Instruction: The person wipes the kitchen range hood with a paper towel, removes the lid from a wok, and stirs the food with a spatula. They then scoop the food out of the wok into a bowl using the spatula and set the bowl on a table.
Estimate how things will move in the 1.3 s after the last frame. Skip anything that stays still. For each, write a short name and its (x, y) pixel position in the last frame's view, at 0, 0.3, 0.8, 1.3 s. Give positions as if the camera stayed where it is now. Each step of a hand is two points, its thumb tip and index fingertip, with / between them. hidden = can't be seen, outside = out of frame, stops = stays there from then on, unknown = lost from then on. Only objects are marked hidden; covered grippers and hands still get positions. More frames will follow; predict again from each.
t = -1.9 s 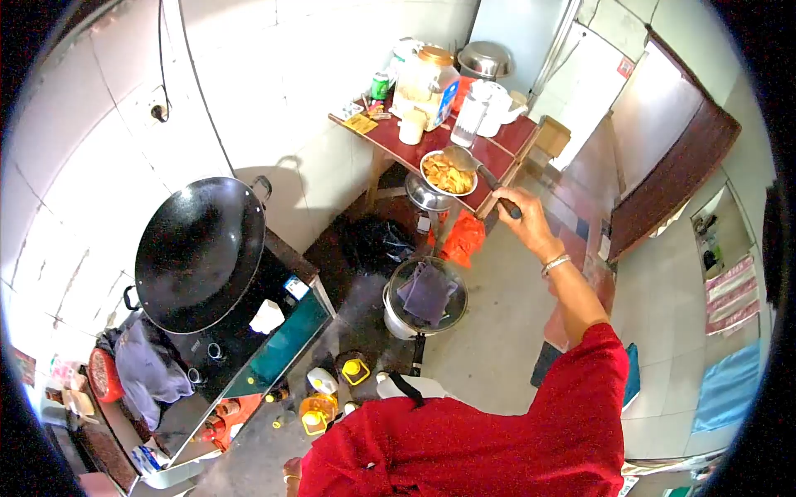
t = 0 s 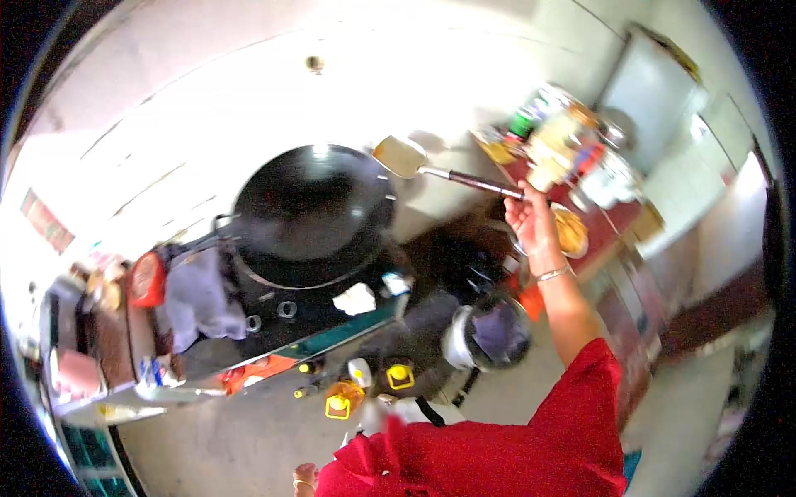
metal spatula with dark handle: (445, 174) (616, 225) (610, 244) (463, 203)
left hand: (318, 471)/(318, 471) (300, 433)/(301, 431) (302, 453)/(301, 452) (251, 409)/(256, 416)
right hand: (530, 187)/(521, 184) (641, 251)/(641, 243) (616, 270)/(619, 258) (549, 200)/(537, 200)

